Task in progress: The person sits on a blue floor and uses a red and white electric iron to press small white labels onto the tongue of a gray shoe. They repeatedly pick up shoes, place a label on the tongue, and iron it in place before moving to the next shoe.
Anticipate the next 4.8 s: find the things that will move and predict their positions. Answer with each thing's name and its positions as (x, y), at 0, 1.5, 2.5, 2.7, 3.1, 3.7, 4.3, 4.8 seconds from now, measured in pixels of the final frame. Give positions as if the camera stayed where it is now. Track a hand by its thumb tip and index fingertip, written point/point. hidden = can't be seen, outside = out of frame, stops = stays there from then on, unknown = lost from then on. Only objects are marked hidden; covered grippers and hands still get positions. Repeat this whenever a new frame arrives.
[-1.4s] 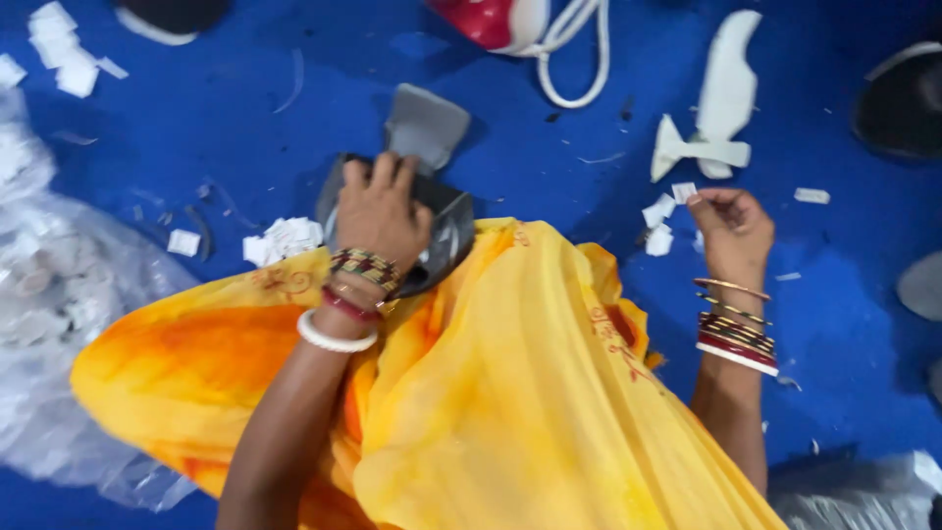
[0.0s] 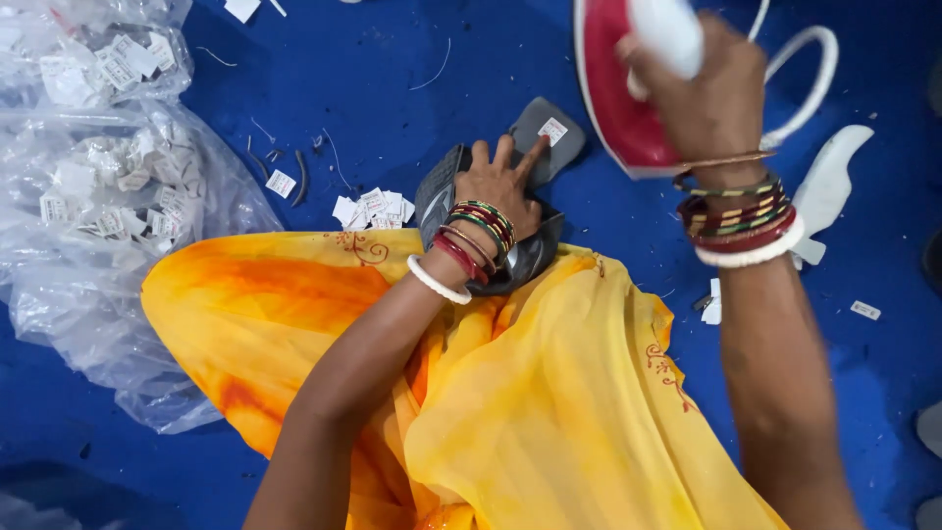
red and white electric iron: (645, 74) (642, 28) (659, 47) stops
small white label: (552, 131) (561, 116) (555, 123) (555, 118) (559, 125) hidden hidden (501, 121)
left hand: (534, 212)/(542, 135) (540, 203)/(540, 141) (527, 215)/(528, 156) (528, 215)/(528, 155) (529, 215)/(527, 158) (534, 221)/(527, 162) (534, 217)/(526, 160) (527, 219)/(521, 166)
right hand: (627, 60)/(659, 41) (652, 15)/(665, 12) (551, 143)/(555, 140) (555, 146)/(558, 127) (595, 113)/(602, 108) (552, 135)/(557, 123) (561, 118)/(573, 116) (524, 115)/(523, 114)

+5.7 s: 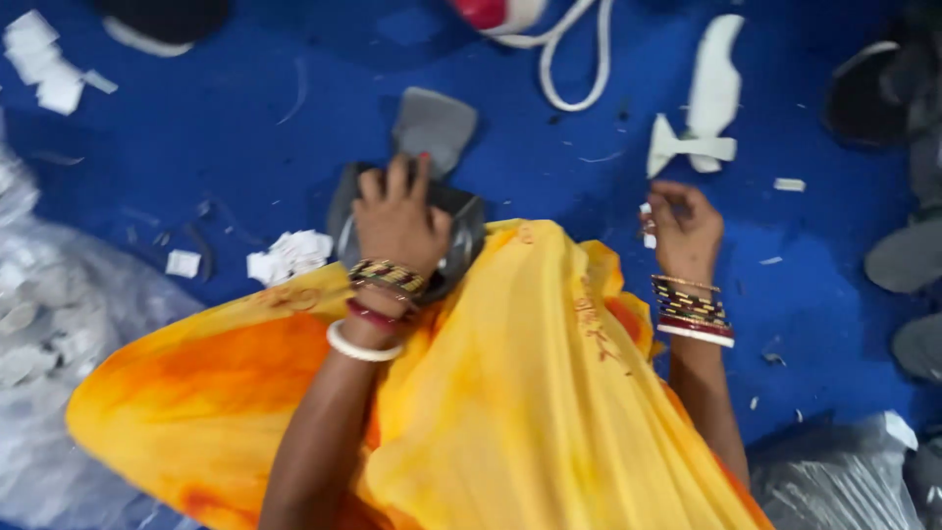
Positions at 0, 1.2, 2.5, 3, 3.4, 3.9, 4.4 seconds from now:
red and white electric iron: (497, 13) (497, 13) (497, 13) (493, 28) (463, 85) (429, 111) (438, 123)
gray shoe upper: (412, 209) (386, 207) (390, 214) (394, 212) (394, 213) (390, 210) (391, 224)
small white label: hidden (466, 138) (415, 115) (423, 117) (414, 116) hidden hidden
left hand: (438, 214)/(425, 157) (419, 210)/(396, 151) (432, 203)/(402, 119) (435, 200)/(412, 122) (438, 204)/(410, 127) (418, 199)/(401, 164) (416, 235)/(331, 146)
right hand: (649, 196)/(648, 186) (474, 141)/(463, 131) (429, 106)/(443, 90) (483, 14)/outside (421, 116)/(467, 73) (395, 114)/(433, 74) (405, 135)/(448, 100)

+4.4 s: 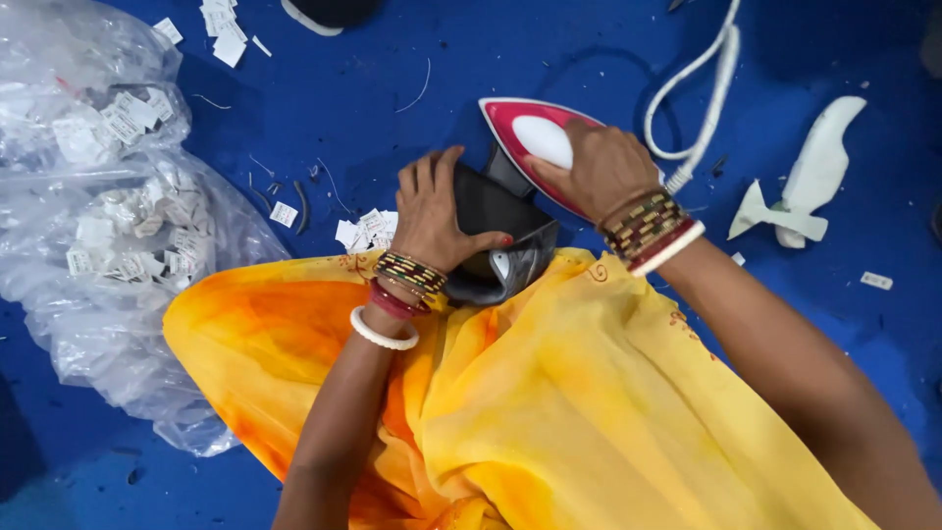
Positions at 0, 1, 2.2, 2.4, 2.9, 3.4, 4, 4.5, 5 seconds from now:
red and white electric iron: (559, 150) outside stops
gray shoe upper: (489, 228) (448, 211) hidden hidden hidden hidden hidden hidden hidden
gray shoe upper: hidden hidden outside (611, 187) (455, 270) (404, 213) (415, 218) (430, 209) (431, 212)
small white label: hidden hidden hidden hidden hidden hidden hidden (24, 95) (458, 133)
left hand: (506, 244)/(459, 150) (432, 167)/(420, 157) (531, 233)/(556, 197) (555, 266)/(528, 134) (420, 272)/(398, 209) (444, 221)/(439, 171) (463, 223)/(454, 182) (460, 229)/(455, 189) (478, 227)/(463, 168)
right hand: (525, 155)/(568, 135) (563, 79)/(622, 34) outside (649, 287)/(636, 227) (465, 299)/(436, 276) (420, 140)/(384, 123) (78, 94)/(58, 77) (16, 97)/(10, 87) (455, 124)/(455, 120)

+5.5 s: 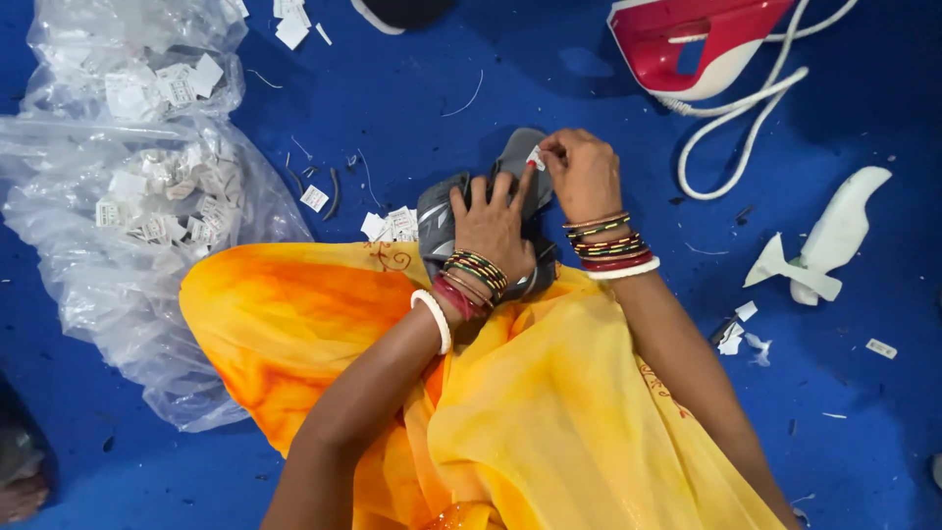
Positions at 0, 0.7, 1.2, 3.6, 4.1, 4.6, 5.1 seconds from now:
red and white electric iron: (695, 44) (636, 85) (580, 103) (680, 28) stops
gray shoe upper: hidden hidden hidden hidden hidden (874, 335) (469, 155)
left hand: (526, 248)/(527, 164) (527, 249)/(528, 163) (528, 243)/(529, 180) (493, 177)/(512, 147) (543, 236)/(579, 201) (612, 277)/(654, 209) (434, 172)/(432, 176)
right hand: (544, 151)/(548, 146) (612, 88)/(658, 73) (535, 108)/(588, 96) outside unknown

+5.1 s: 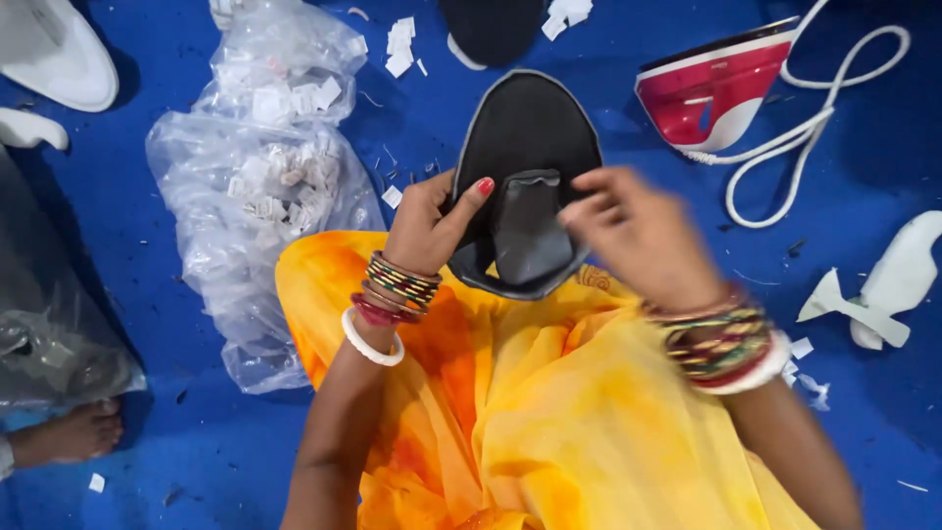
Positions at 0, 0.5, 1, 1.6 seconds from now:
gray shoe upper: (527, 184) (570, 283) (570, 233) (564, 237)
small white label: (801, 347) (801, 347) (816, 364) (810, 369)
left hand: (495, 196)/(493, 200) (612, 227)/(614, 177) (597, 266)/(610, 222) (595, 269)/(598, 221)
right hand: (569, 217)/(584, 179) (551, 257)/(542, 234) (808, 344)/(827, 345) (816, 374)/(824, 373)

